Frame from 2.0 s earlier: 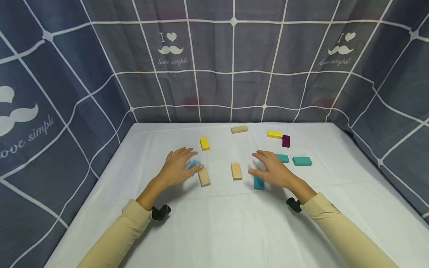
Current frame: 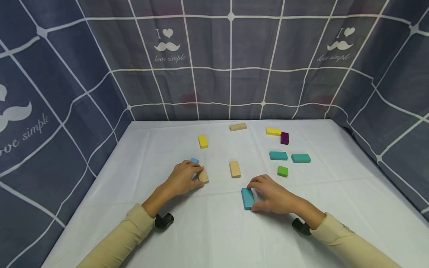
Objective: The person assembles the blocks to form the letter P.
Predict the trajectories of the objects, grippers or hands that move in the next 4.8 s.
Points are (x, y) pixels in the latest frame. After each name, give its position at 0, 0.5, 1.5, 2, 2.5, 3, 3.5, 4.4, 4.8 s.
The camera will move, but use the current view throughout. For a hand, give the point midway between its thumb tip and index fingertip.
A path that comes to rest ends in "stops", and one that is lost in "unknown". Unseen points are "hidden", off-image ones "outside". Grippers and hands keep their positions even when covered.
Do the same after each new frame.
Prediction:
teal-blue block: (247, 199) (238, 209) stops
plain wooden block: (204, 176) (216, 181) (233, 190) stops
left hand: (202, 178) (215, 184) (233, 190) (234, 190) (234, 190) (234, 190) (233, 191) (235, 167) (233, 169)
right hand: (248, 201) (237, 213) (238, 215) (238, 215) (237, 215) (235, 211) (233, 205) stops

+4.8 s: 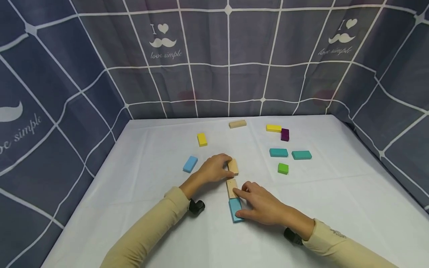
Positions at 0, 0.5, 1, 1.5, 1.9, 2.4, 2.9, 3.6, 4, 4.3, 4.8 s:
right hand: (233, 204) (233, 204) (233, 203) (233, 204) (230, 209) (230, 216) (230, 215) (237, 213) (237, 213) (235, 209) (232, 194)

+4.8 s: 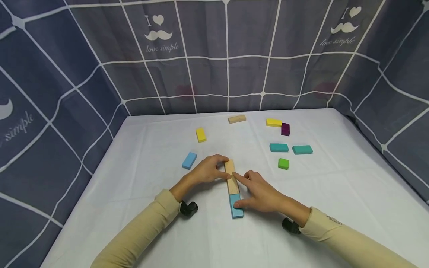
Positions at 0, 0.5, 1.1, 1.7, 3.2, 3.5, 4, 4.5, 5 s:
light blue block: (189, 161) (189, 161) (189, 161) (191, 159) (228, 152) stops
left hand: (229, 169) (229, 169) (197, 152) (189, 161) (228, 153) (227, 152) (225, 152) (225, 152) (201, 132)

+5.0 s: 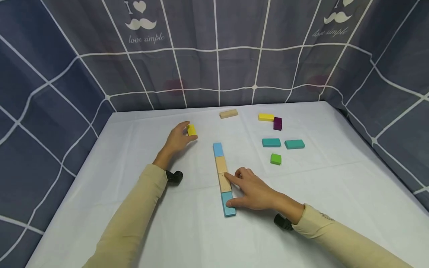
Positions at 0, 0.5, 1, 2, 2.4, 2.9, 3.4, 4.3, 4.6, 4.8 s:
yellow block: (192, 130) (191, 131) (204, 131) (216, 136) stops
left hand: (191, 129) (189, 131) (203, 130) (213, 136) (214, 136) (219, 139) (220, 160) unknown

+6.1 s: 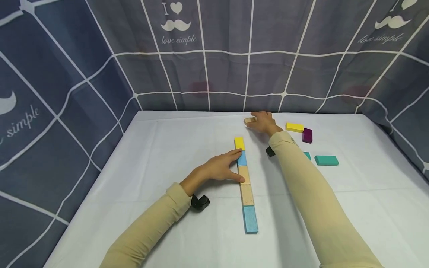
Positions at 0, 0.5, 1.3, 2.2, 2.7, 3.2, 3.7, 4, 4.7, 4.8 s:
plain wooden block: (250, 120) (251, 124) (250, 139) (250, 135) stops
yellow block: (294, 127) (294, 127) (294, 127) (294, 127) (294, 127) (294, 127) (293, 129) (283, 131) (270, 136) (270, 136)
right hand: (249, 119) (251, 124) (250, 139) (249, 134) (281, 122) (298, 125) (295, 130) (285, 132) (271, 136) (271, 136)

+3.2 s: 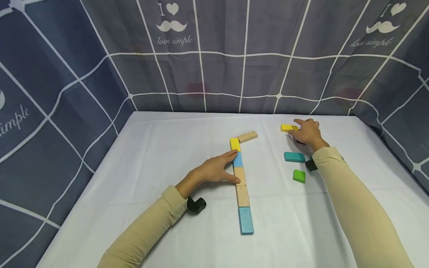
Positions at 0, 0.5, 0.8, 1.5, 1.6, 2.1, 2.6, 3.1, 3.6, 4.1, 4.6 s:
yellow block: (289, 128) (288, 130) (278, 132) (265, 137) stops
purple block: (302, 135) (302, 135) (302, 135) (302, 135) (302, 135) (302, 135) (302, 135) (302, 135) (302, 136) (287, 138) (281, 144)
right hand: (292, 126) (290, 131) (281, 133) (267, 137) (266, 137) (266, 135) (297, 133) (305, 135) (302, 137) (287, 138) (281, 145)

